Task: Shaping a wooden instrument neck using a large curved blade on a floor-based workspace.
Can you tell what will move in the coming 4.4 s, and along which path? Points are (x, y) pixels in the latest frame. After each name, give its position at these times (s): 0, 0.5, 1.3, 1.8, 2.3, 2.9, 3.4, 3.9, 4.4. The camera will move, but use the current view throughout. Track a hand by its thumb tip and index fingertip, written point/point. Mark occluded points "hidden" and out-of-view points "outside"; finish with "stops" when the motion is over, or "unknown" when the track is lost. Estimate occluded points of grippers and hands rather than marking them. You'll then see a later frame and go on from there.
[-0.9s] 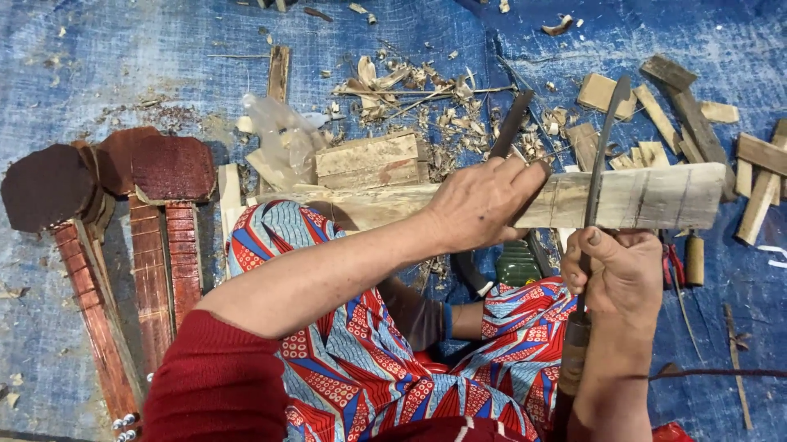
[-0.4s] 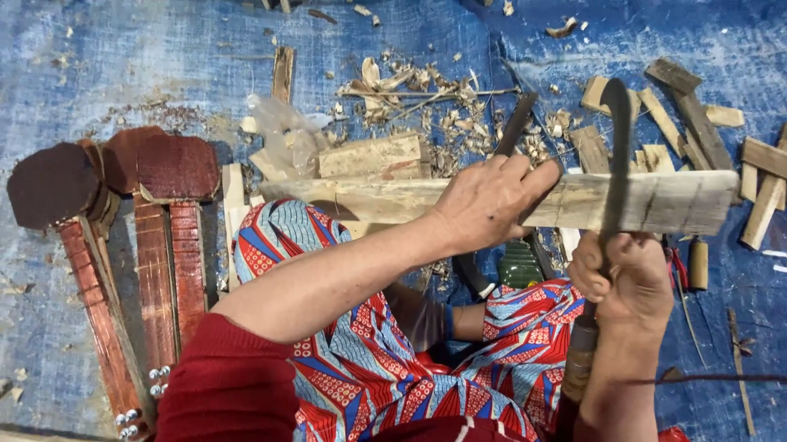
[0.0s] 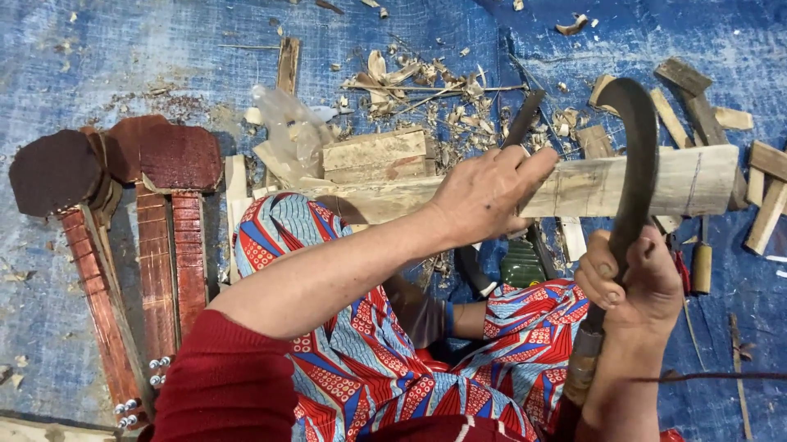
long pale wooden instrument neck: (523, 192) (525, 198) (538, 203) (531, 194) (534, 201) (536, 210) (534, 219) stops
large curved blade with wooden handle: (628, 227) (615, 223) (625, 227) (614, 237) (590, 235) (586, 238) (590, 235) stops
left hand: (514, 215)/(542, 160) (520, 226)/(543, 168) (528, 237)/(549, 176) (515, 225)/(542, 158) (515, 229)/(543, 166) (513, 240)/(537, 182) (519, 251)/(540, 195) (519, 245)/(541, 190) (520, 245)/(544, 189)
right hand: (648, 245)/(620, 223) (632, 244)/(596, 202) (636, 256)/(606, 216) (606, 272)/(622, 210) (586, 271)/(606, 221) (582, 279)/(597, 251) (583, 257)/(593, 249) (575, 244)/(597, 233) (576, 251)/(599, 236)

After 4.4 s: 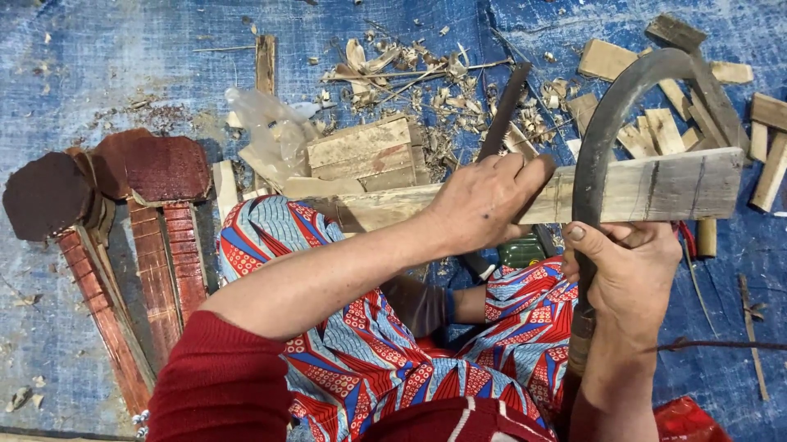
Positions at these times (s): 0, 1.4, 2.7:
long pale wooden instrument neck: (526, 196) (505, 185) (498, 165)
large curved blade with wooden handle: (587, 209) (604, 222) (612, 215)
left hand: (519, 226)/(538, 166) (487, 209)/(515, 156) (483, 201)/(500, 133)
right hand: (576, 230)/(600, 212) (605, 247)/(600, 237) (626, 272)/(572, 223)

